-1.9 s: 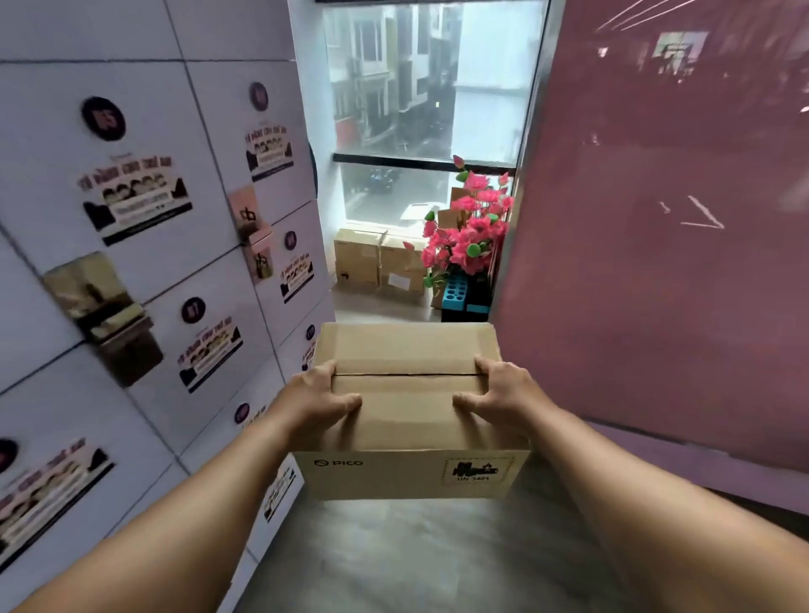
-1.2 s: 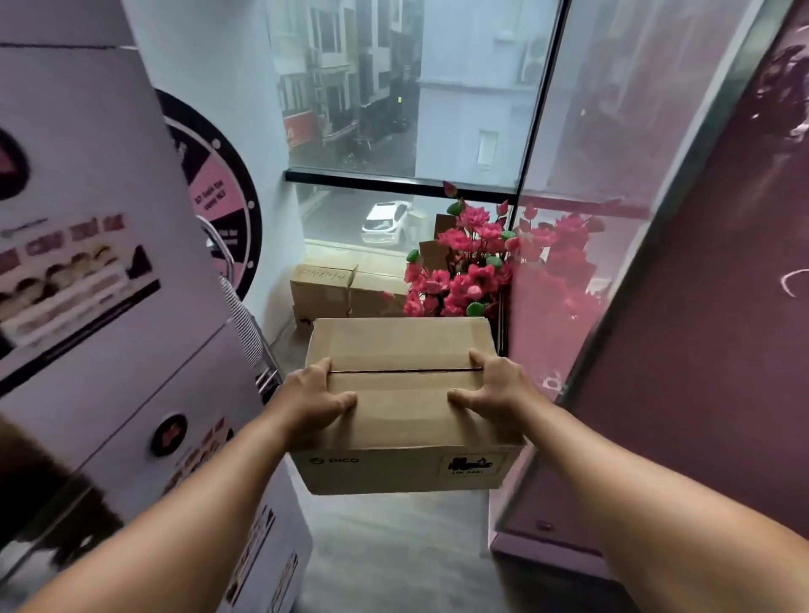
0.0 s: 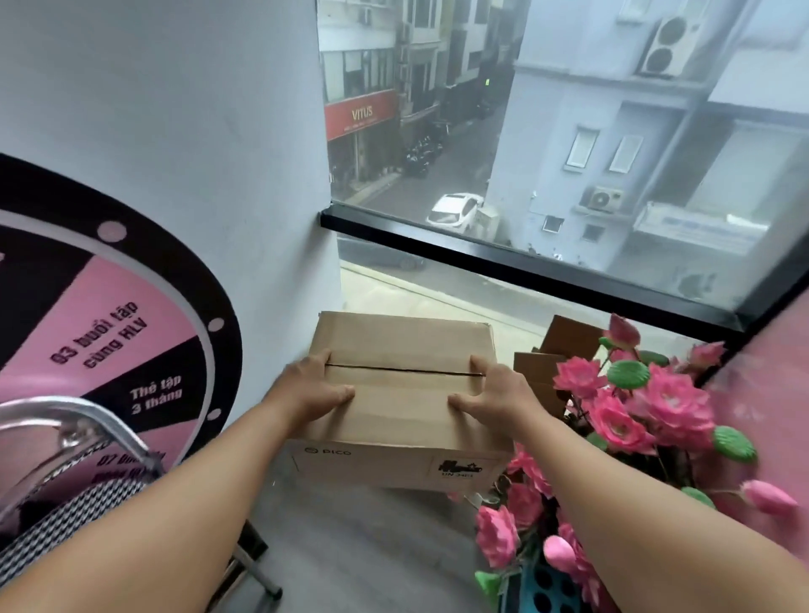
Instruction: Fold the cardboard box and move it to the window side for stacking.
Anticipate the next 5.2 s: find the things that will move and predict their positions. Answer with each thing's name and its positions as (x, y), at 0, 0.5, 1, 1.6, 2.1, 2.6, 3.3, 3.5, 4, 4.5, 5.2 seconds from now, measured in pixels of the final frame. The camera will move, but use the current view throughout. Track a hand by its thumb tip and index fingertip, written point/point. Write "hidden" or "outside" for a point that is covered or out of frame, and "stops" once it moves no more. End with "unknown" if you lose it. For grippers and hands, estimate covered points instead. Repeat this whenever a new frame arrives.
brown PICO cardboard box: (399, 394) (381, 294) (365, 299) (361, 329) (361, 317) (371, 304) hidden hidden hidden hidden hidden
left hand: (354, 384)/(338, 356) (343, 301)/(335, 285) (333, 304)/(333, 287) (332, 333)/(334, 316) (348, 316)/(350, 305) (438, 273)/(442, 269) (657, 485)/(666, 481) outside outside unknown
right hand: (446, 394)/(461, 368) (411, 308)/(422, 299) (390, 321)/(401, 307) (378, 353)/(396, 337) (403, 326)/(417, 329) (483, 300)/(505, 311) outside outside unknown

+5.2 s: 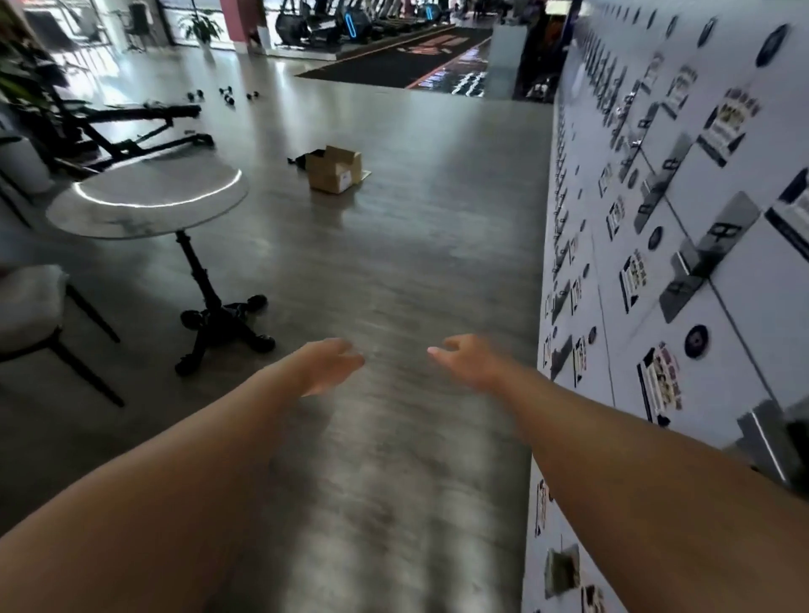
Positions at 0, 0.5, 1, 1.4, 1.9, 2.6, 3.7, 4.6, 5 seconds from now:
left hand: (364, 353)/(353, 349) (406, 233)/(394, 236) (405, 173)/(397, 177) (415, 142)/(408, 149) (417, 113)/(410, 121) (399, 93)/(395, 98) (375, 75)/(369, 80) (356, 107)/(352, 113) (350, 142)/(348, 146)
right hand: (426, 348)/(446, 341) (452, 229)/(463, 231) (442, 171)/(451, 177) (445, 142)/(452, 148) (438, 112)/(443, 118) (417, 93)/(421, 98) (389, 74)/(391, 79) (361, 101)/(361, 105) (357, 136)/(355, 138)

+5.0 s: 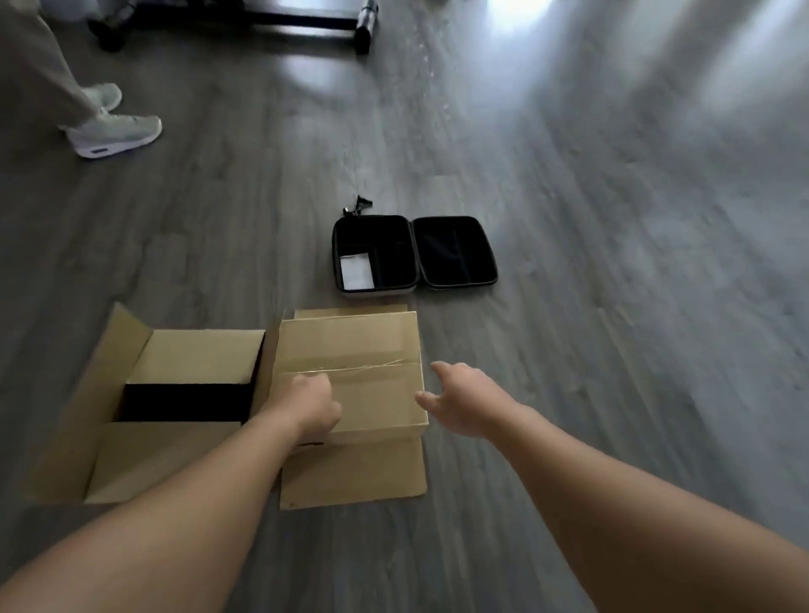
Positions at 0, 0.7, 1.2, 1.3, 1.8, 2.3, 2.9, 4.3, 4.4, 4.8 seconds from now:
brown PICO cardboard box: (354, 386) (360, 378) (416, 380) (438, 383) (491, 360) (509, 341) (531, 306) (503, 355) stops
left hand: (328, 401)/(321, 396) (331, 395)/(310, 371) (391, 407)/(347, 366) (410, 404)/(373, 375) (459, 373)/(430, 316) (464, 301)/(437, 309) (469, 358)/(459, 333) (444, 341)/(446, 375) (444, 344)/(445, 377) (441, 391)/(449, 371)
right hand: (414, 392)/(433, 369) (393, 379)/(407, 345) (465, 354)/(503, 341) (488, 353)/(524, 350) (557, 363)/(613, 323) (576, 368)/(619, 353) (582, 381)/(618, 369) (604, 381)/(580, 406) (601, 389)/(582, 404) (566, 426)/(568, 404)

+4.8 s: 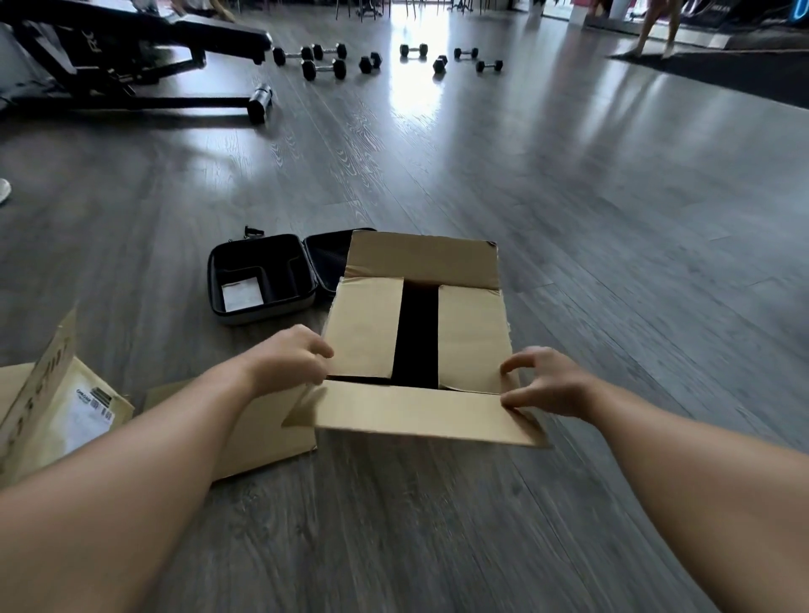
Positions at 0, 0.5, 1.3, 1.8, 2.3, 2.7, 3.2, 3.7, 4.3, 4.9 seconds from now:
brown PICO cardboard box: (420, 344) (418, 350) (416, 356) (449, 333) (481, 319) stops
flat cardboard sheet: (250, 430) (250, 430) (250, 430) (250, 430) (250, 430) (250, 430) (136, 404) (170, 410) (126, 332) (312, 268)
left hand: (321, 377)/(337, 358) (385, 398)/(408, 372) (356, 400)/(308, 348) (381, 388)/(361, 325) (299, 388)/(286, 335) (172, 459)/(164, 445) (162, 484)/(150, 465) (162, 482)/(149, 459) (94, 393)/(80, 377) (250, 310)/(234, 303)
right hand: (498, 396)/(497, 373) (402, 401)/(401, 384) (440, 402)/(468, 362) (498, 377)/(526, 346) (358, 373)/(357, 335) (279, 427)/(279, 407) (273, 440)/(288, 428) (293, 433)/(302, 418) (229, 382)/(259, 338) (364, 326)/(395, 283)

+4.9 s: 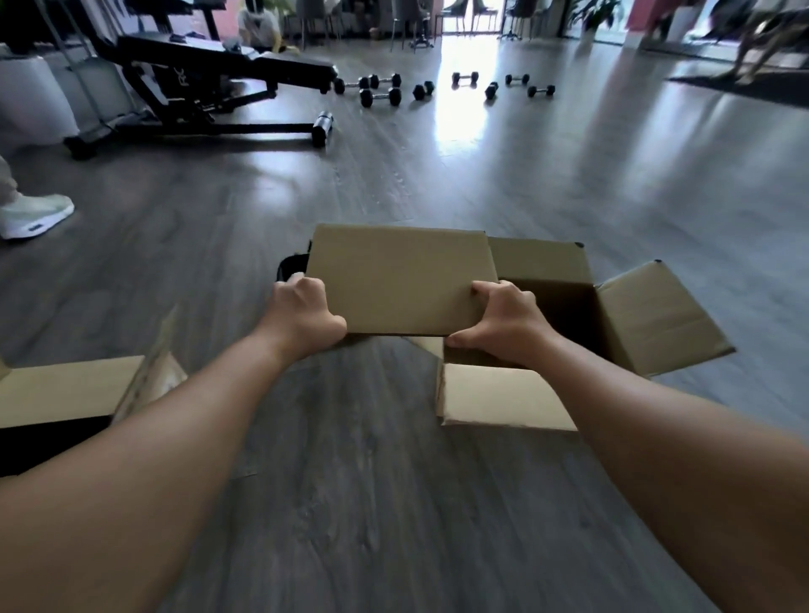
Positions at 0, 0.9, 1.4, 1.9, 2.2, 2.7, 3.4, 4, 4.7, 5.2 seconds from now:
brown PICO cardboard box: (556, 335) (499, 347) (499, 348) (504, 342) (503, 344) (496, 343) (501, 377) (521, 396) (518, 406) (515, 403)
flat cardboard sheet: (399, 281) (506, 352) (506, 352) hidden hidden hidden hidden hidden hidden hidden
left hand: (335, 318)/(319, 311) (463, 365)/(449, 380) (406, 364)/(395, 375) (403, 374)/(437, 341) (422, 367)/(441, 347) (424, 345)/(428, 346) (425, 372)/(438, 346) (444, 380)/(467, 365) (470, 391)/(462, 380) (475, 384)/(462, 345)
right hand: (442, 339)/(469, 299) (567, 369)/(576, 365) (598, 377)/(620, 389) (614, 382)/(607, 361) (643, 399)/(603, 373) (606, 363)/(606, 360) (601, 377)/(608, 384) (610, 368)/(635, 354) (608, 385)/(611, 352) (589, 392)/(603, 367)

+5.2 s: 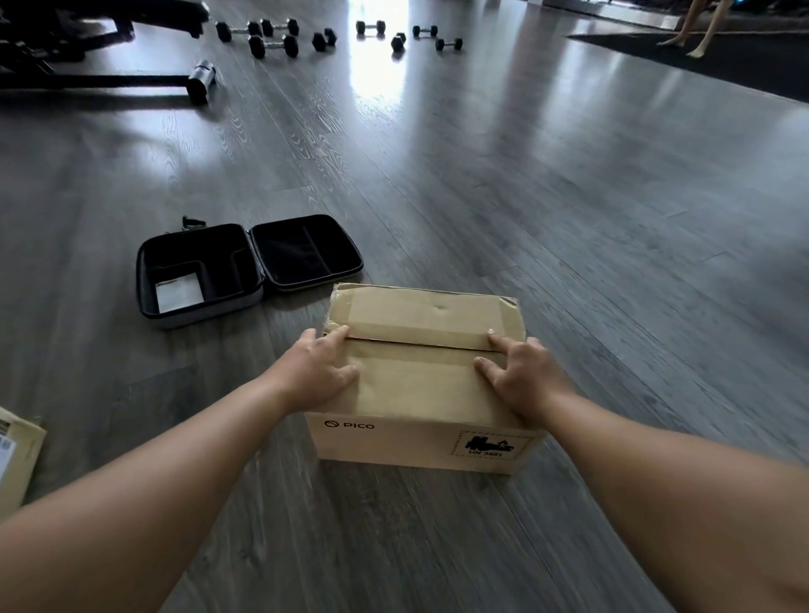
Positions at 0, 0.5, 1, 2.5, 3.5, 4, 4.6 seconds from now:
brown PICO cardboard box: (423, 373) (385, 363) (215, 281) hidden hidden hidden hidden
left hand: (357, 366)/(346, 324) (324, 343)/(307, 318) (111, 260)/(76, 257) unknown
right hand: (475, 359)/(491, 330) (430, 341)/(453, 310) (289, 230)/(312, 201) unknown

